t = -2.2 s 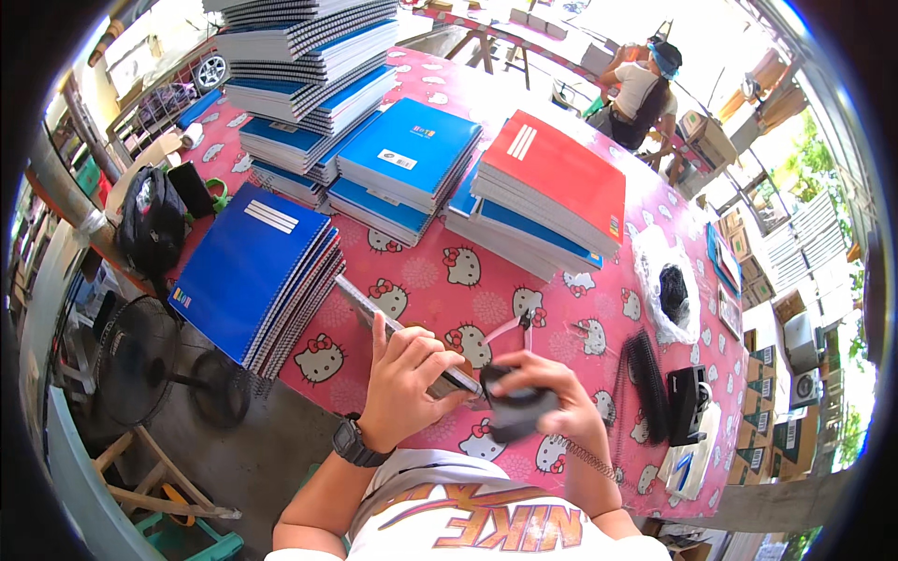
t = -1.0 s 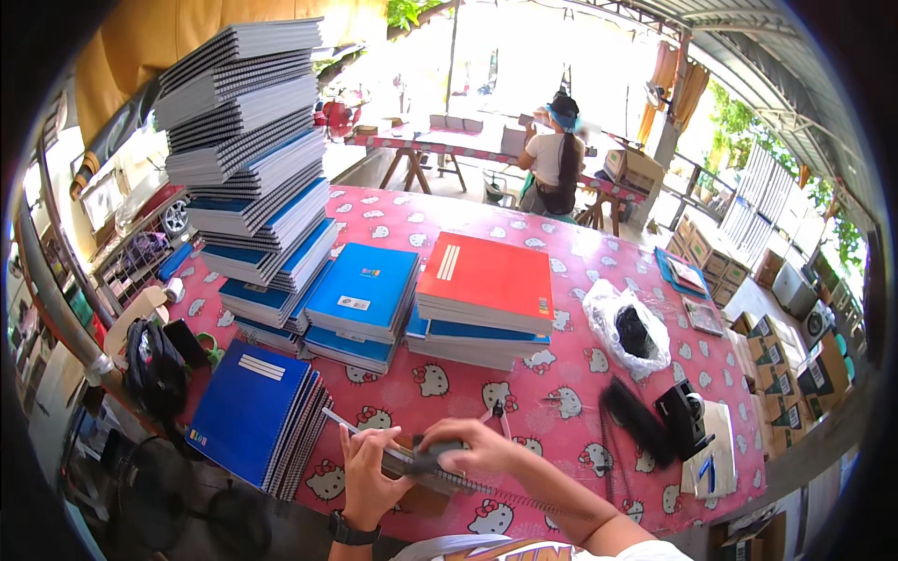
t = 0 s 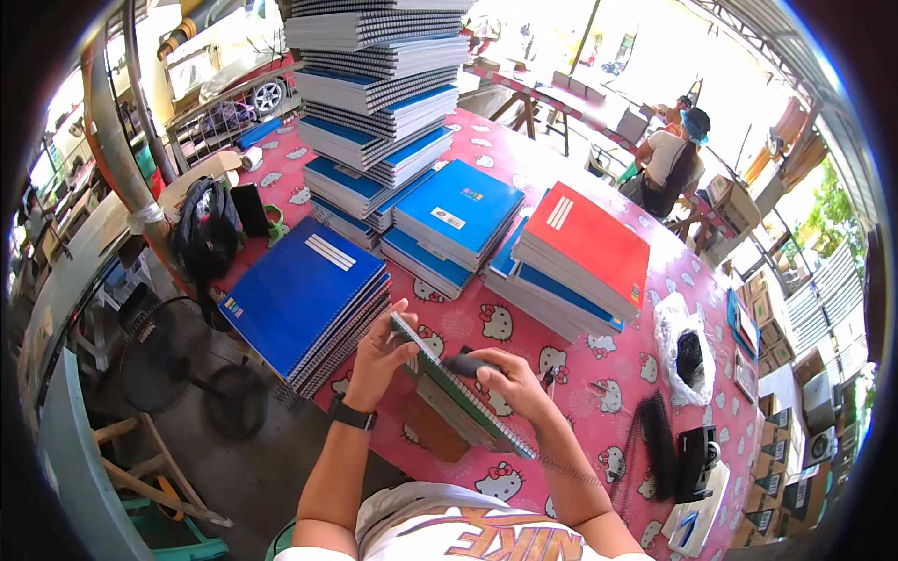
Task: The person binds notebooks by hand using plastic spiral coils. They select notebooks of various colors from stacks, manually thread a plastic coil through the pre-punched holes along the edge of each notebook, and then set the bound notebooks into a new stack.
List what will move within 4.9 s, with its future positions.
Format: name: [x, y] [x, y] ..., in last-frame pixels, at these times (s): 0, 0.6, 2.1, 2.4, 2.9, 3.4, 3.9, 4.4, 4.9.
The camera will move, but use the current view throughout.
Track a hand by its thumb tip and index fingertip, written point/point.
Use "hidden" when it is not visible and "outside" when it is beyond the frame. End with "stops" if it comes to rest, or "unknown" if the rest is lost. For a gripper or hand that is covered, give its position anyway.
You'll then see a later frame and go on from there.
green notebook: [456, 396] [470, 396] [534, 435] [530, 442] [329, 260] [303, 280] [296, 285] stops
red notebook: [589, 243] [589, 243] [589, 243] [589, 243] [589, 243] [589, 243] [590, 241] [593, 236] [446, 405]
black rubber pad: [467, 366] [493, 357] [509, 361] stops
black spiral coil: [502, 426] [496, 404] [528, 411] [518, 404] hidden hidden hidden hidden hidden
left hand: [420, 347]/[395, 299] [423, 345]/[418, 313] [519, 413]/[524, 394] [519, 411]/[517, 397] [203, 262]/[217, 266] [286, 299]/[262, 274] [346, 310]/[342, 287] [344, 311]/[340, 287] [377, 369]/[383, 354]
right hand: [489, 374]/[473, 361] [484, 368]/[475, 355] [524, 420]/[544, 402] [523, 420]/[537, 406] [650, 392]/[654, 373] [570, 363]/[571, 351] [567, 266]/[573, 257] [573, 258]/[578, 250] [445, 479]/[431, 462]

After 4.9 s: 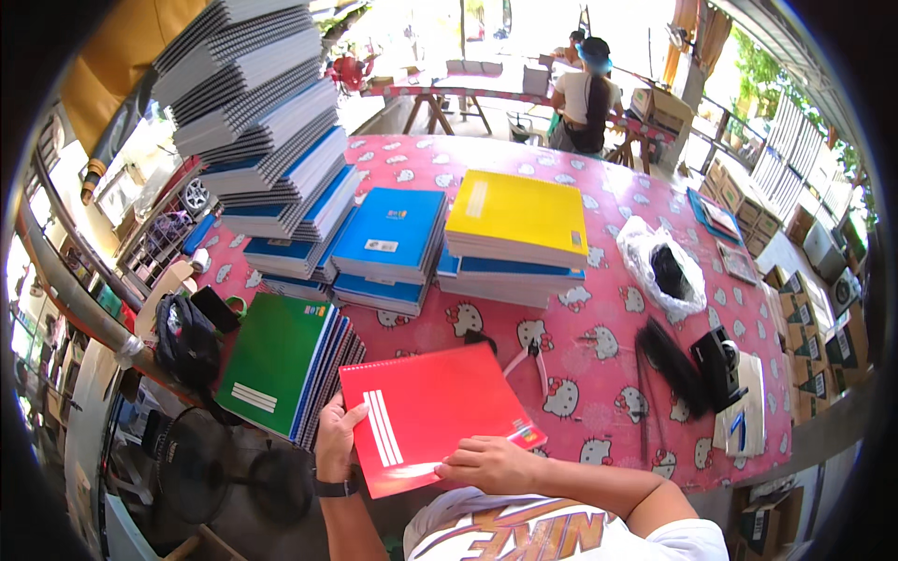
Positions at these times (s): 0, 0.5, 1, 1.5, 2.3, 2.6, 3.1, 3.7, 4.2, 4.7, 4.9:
red notebook: [435, 414] [484, 388] [464, 401] [436, 391] [443, 388] [440, 388] [436, 382] [429, 384] [427, 386] [419, 389] [427, 388]
black spiral coil: hidden hidden hidden [640, 403] [636, 385] [625, 395] [572, 410] [566, 407] [559, 415] [556, 427] [566, 423]
left hand: [364, 405]/[365, 390] [386, 357]/[387, 343] [378, 371]/[375, 357] [359, 372]/[362, 357] [505, 413]/[470, 368] [536, 418]/[516, 391] [515, 412]/[522, 401] [511, 414]/[517, 413] [509, 417]/[515, 416] [517, 432]/[516, 424] [527, 435]/[523, 424]
right hand: [461, 480]/[441, 469] [525, 428]/[522, 414] [521, 430]/[517, 416] [554, 412]/[550, 399] [631, 372]/[636, 369] [620, 376]/[624, 369] [554, 417]/[547, 399] [553, 413]/[536, 400] [542, 418]/[531, 406] [526, 413]/[509, 395] [488, 372]/[476, 339]

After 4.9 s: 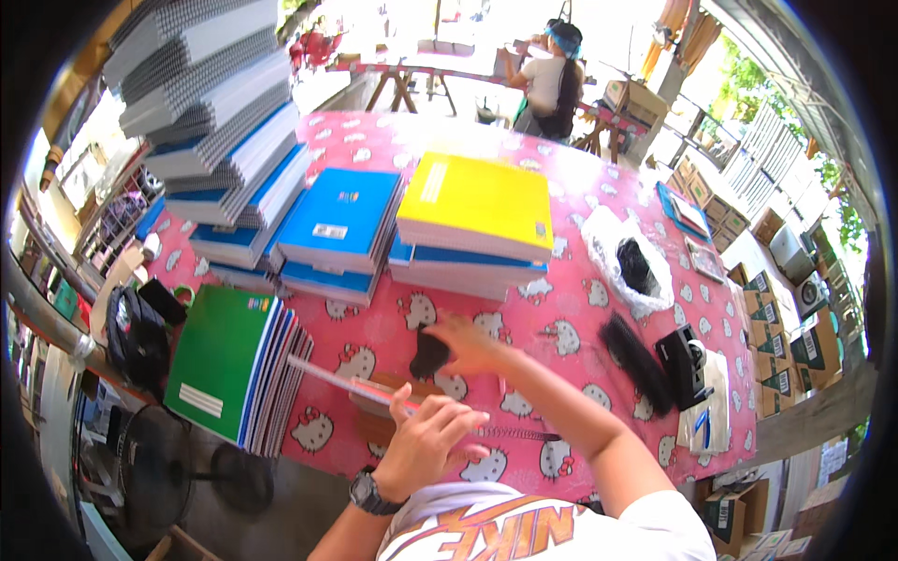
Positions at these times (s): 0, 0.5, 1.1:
black rubber pad: [429, 352] [544, 357] [502, 388]
black spiral coil: [522, 433] [533, 420] [539, 415]
left hand: [481, 442]/[476, 431] [474, 418]/[468, 409] [475, 425]/[465, 417]
right hand: [439, 369]/[426, 334] [576, 370]/[492, 350] [500, 406]/[494, 375]

